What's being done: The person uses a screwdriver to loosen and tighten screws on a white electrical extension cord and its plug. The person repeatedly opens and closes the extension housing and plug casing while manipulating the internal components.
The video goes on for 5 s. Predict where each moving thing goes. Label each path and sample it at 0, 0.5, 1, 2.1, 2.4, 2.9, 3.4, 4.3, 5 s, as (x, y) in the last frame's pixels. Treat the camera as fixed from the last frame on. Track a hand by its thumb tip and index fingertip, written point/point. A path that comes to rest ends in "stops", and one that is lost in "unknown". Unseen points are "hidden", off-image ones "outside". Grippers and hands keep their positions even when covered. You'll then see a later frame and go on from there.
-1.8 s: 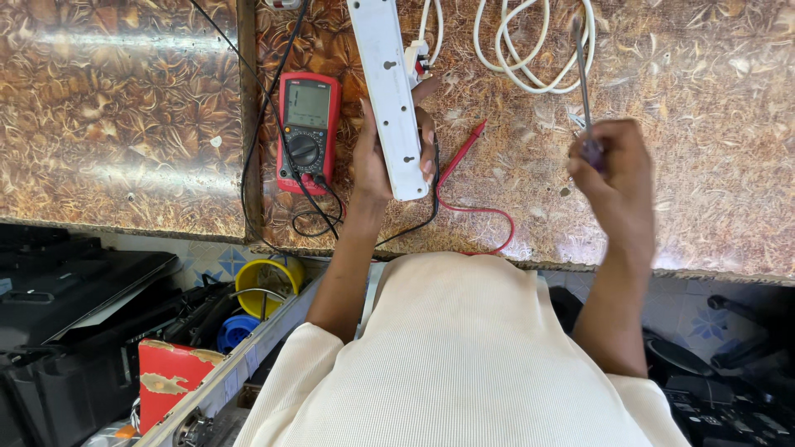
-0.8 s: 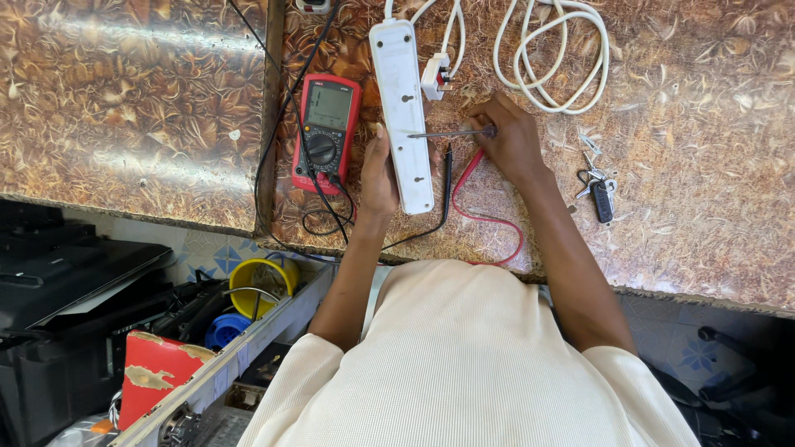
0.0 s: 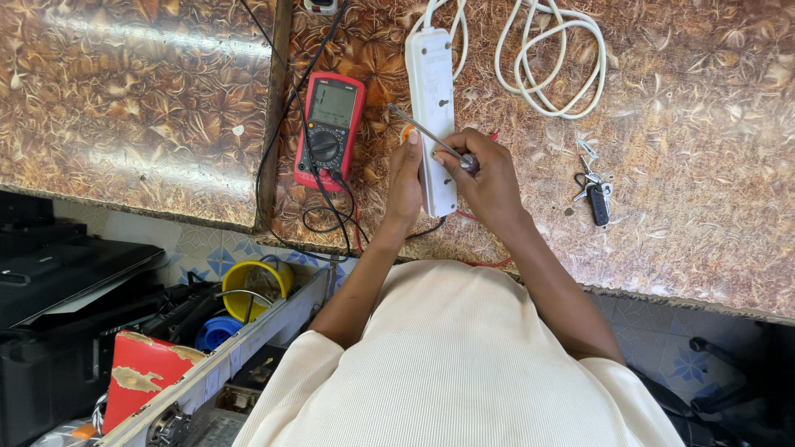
white power strip: (434, 122) (436, 132) (436, 135) (454, 138) (464, 146) (479, 165) (479, 156) (481, 158) (473, 154)
purple-handled screwdriver: (441, 143) (452, 121) (563, 222) (534, 215) (546, 217) (561, 224) (563, 227) (567, 225) (535, 239)
left hand: (409, 148)/(446, 154) (417, 149)/(455, 146) (420, 150)/(455, 149) (436, 155)/(440, 145) (449, 161)/(466, 140) (471, 175)/(486, 156) (471, 165)/(485, 148) (473, 167)/(485, 149) (469, 172)/(478, 146)
right hand: (439, 160)/(441, 155) (464, 169)/(470, 148) (580, 253)/(637, 258) (552, 245)/(581, 250) (574, 240)/(586, 236) (622, 235)/(617, 216) (592, 269)/(616, 240) (632, 250)/(636, 228) (558, 274)/(569, 257)

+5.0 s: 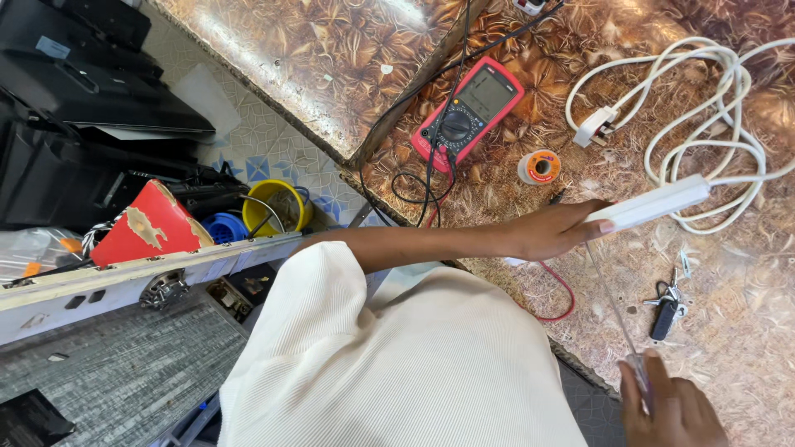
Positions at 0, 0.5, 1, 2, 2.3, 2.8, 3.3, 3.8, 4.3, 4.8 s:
white power strip: (615, 217) (636, 215) (601, 220) (594, 145) (593, 161) (585, 152) (575, 148) (579, 146) (561, 147) (584, 202)
purple-handled screwdriver: (621, 325) (617, 332) (576, 331) (763, 345) (729, 330) (540, 269) (549, 234) (546, 210) (577, 223) (647, 217)
left hand: (609, 232)/(618, 212) (621, 236)/(633, 223) (580, 240)/(588, 227) (574, 194)/(576, 152) (570, 200)/(571, 162) (563, 201)/(563, 162) (588, 163)/(559, 140) (592, 142)/(579, 155) (552, 130)/(571, 168) (560, 199)/(586, 191)
right hand: (622, 369)/(651, 362) (639, 370)/(614, 350) (576, 359)/(580, 344) (707, 366)/(709, 361) (683, 354)/(686, 347) (551, 280)/(542, 268) (549, 245)/(556, 245) (566, 218)/(564, 217) (590, 237)/(588, 229) (593, 243)/(600, 238)

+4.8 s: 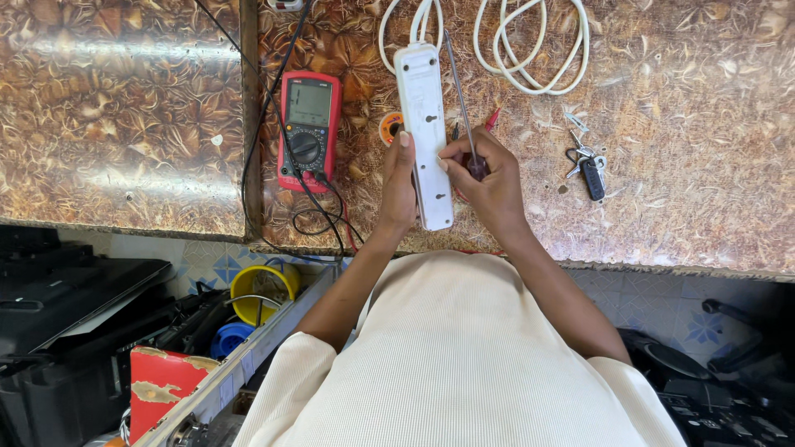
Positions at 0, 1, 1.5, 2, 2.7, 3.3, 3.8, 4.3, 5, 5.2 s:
white power strip: (426, 137) (437, 144) (451, 148) (451, 148) (449, 149) (453, 146) (455, 150) (443, 145) (444, 143) (449, 151)
purple-handled screwdriver: (466, 118) (528, 147) (580, 209) (571, 205) (561, 194) (563, 202) (559, 202) (558, 193) (547, 196) (537, 223)
left hand: (401, 151)/(424, 125) (414, 144)/(451, 142) (436, 149)/(462, 135) (436, 152)/(460, 148) (442, 153)/(457, 143) (448, 148)/(454, 127) (454, 152)/(464, 139) (443, 145)/(451, 123) (444, 144)/(453, 128) (467, 154)/(459, 144)
right hand: (445, 170)/(445, 162) (547, 206)/(532, 159) (622, 233)/(667, 246) (605, 225)/(635, 236) (613, 201)/(610, 213) (605, 234)/(608, 215) (613, 217)/(619, 187) (603, 218)/(576, 202) (564, 226)/(591, 205) (549, 247)/(568, 235)

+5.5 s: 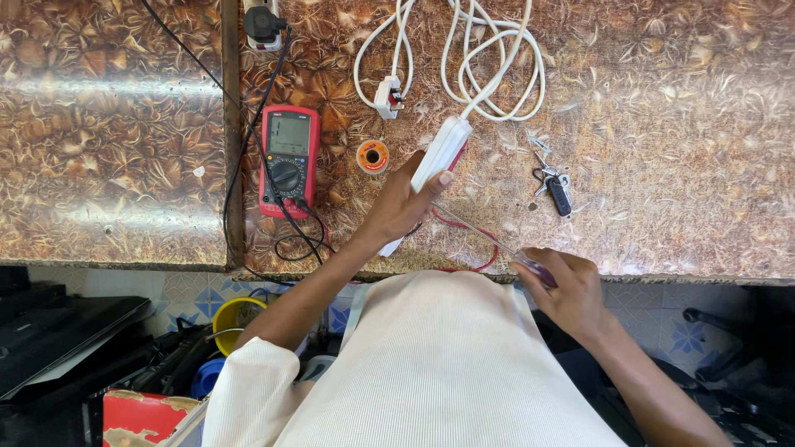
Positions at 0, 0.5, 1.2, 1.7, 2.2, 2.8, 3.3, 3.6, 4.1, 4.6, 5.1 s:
white power strip: (430, 174) (441, 166) (444, 168) (434, 190) (493, 177) (509, 177) (478, 168) (478, 168) (478, 168) (478, 168) (466, 172)
purple-handled screwdriver: (497, 245) (493, 249) (493, 255) (496, 246) (647, 188) (610, 171) (604, 176) stops
red multimeter probe: (460, 154) (460, 154) (460, 154) (460, 154) (460, 154) (460, 154) (412, 146) (410, 141) (410, 156) (410, 156) (404, 151)
black multimeter probe: hidden hidden hidden hidden (430, 178) (430, 178) (408, 165) (402, 158) (408, 182) (408, 182) (401, 185)
left hand: (448, 179)/(442, 175) (457, 180)/(443, 175) (456, 185)/(447, 174) (442, 183)/(448, 189) (494, 191)/(488, 166) (506, 188)/(495, 170) (478, 171)/(458, 152) (461, 171)/(457, 153) (376, 122)/(376, 109) (414, 185)/(411, 172) (394, 200)/(416, 177)
right hand: (514, 275)/(526, 260) (505, 275)/(505, 261) (510, 266)/(494, 277) (528, 281)/(506, 269) (643, 219)/(648, 201) (607, 217)/(617, 196) (555, 199)/(549, 182) (497, 209)/(490, 198) (490, 207)/(482, 200) (441, 227)/(442, 220) (473, 200)/(439, 178)

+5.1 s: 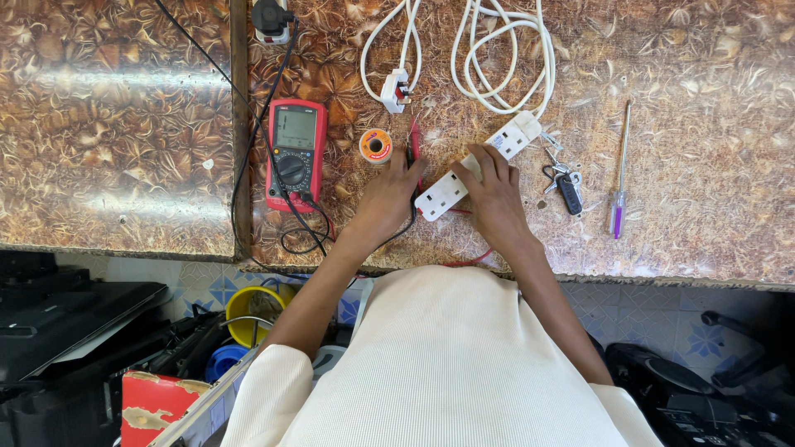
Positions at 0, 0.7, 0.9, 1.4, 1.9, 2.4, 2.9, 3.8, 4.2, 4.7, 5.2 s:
white power strip: (478, 166) (481, 155) (480, 152) (476, 154) (485, 148) stops
purple-handled screwdriver: (622, 171) (622, 171) (622, 171) (622, 171) (622, 171) (622, 171) (622, 171) (621, 174) (506, 191) stops
white three-pin plug: (395, 91) (395, 91) (395, 91) (395, 91) (395, 91) (395, 91) (401, 84) (427, 144) (414, 161) stops
red multimeter probe: (415, 144) (396, 175) (398, 186) (383, 202) (402, 226) (443, 198) (480, 169) stops
black multimeter probe: (410, 180) (406, 213) (399, 219) (375, 227) (392, 251) (433, 228) (456, 223) stops
left hand: (403, 194)/(427, 171) (377, 211)/(408, 202) (386, 209)/(411, 197) (397, 209)/(391, 207) (434, 253)/(454, 235) (415, 222)/(435, 212) (416, 80)/(379, 56) (416, 135)/(450, 135) (407, 131)/(442, 145) (408, 131)/(437, 142) (409, 136)/(432, 153)
right hand: (485, 196)/(451, 173) (487, 178)/(459, 162) (479, 176)/(457, 154) (490, 181)/(470, 155) (430, 228)/(422, 206) (479, 209)/(471, 199) (513, 204)/(507, 184) (648, 213)/(662, 199) (554, 222)/(555, 208) (556, 216)/(554, 206) (537, 215)/(515, 207)

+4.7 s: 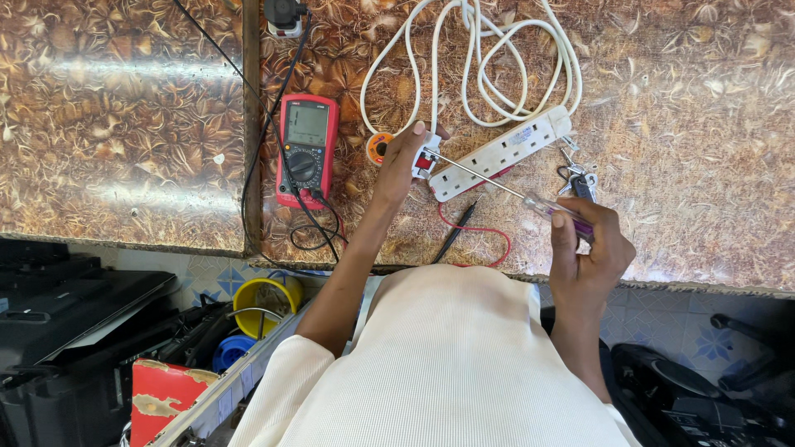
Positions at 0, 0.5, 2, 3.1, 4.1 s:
purple-handled screwdriver: (519, 196) (515, 192) (558, 197) (537, 190) (562, 184)
white three-pin plug: (425, 158) (424, 158) (468, 174) (453, 166) (439, 159)
left hand: (419, 130)/(448, 141) (419, 136)/(443, 152) (461, 153)/(484, 165) (444, 143)/(470, 142) (420, 136)/(458, 140)
right hand: (569, 221)/(567, 211) (550, 220)/(528, 212) (609, 222)/(602, 209) (574, 226)/(564, 209) (600, 213)/(585, 216)

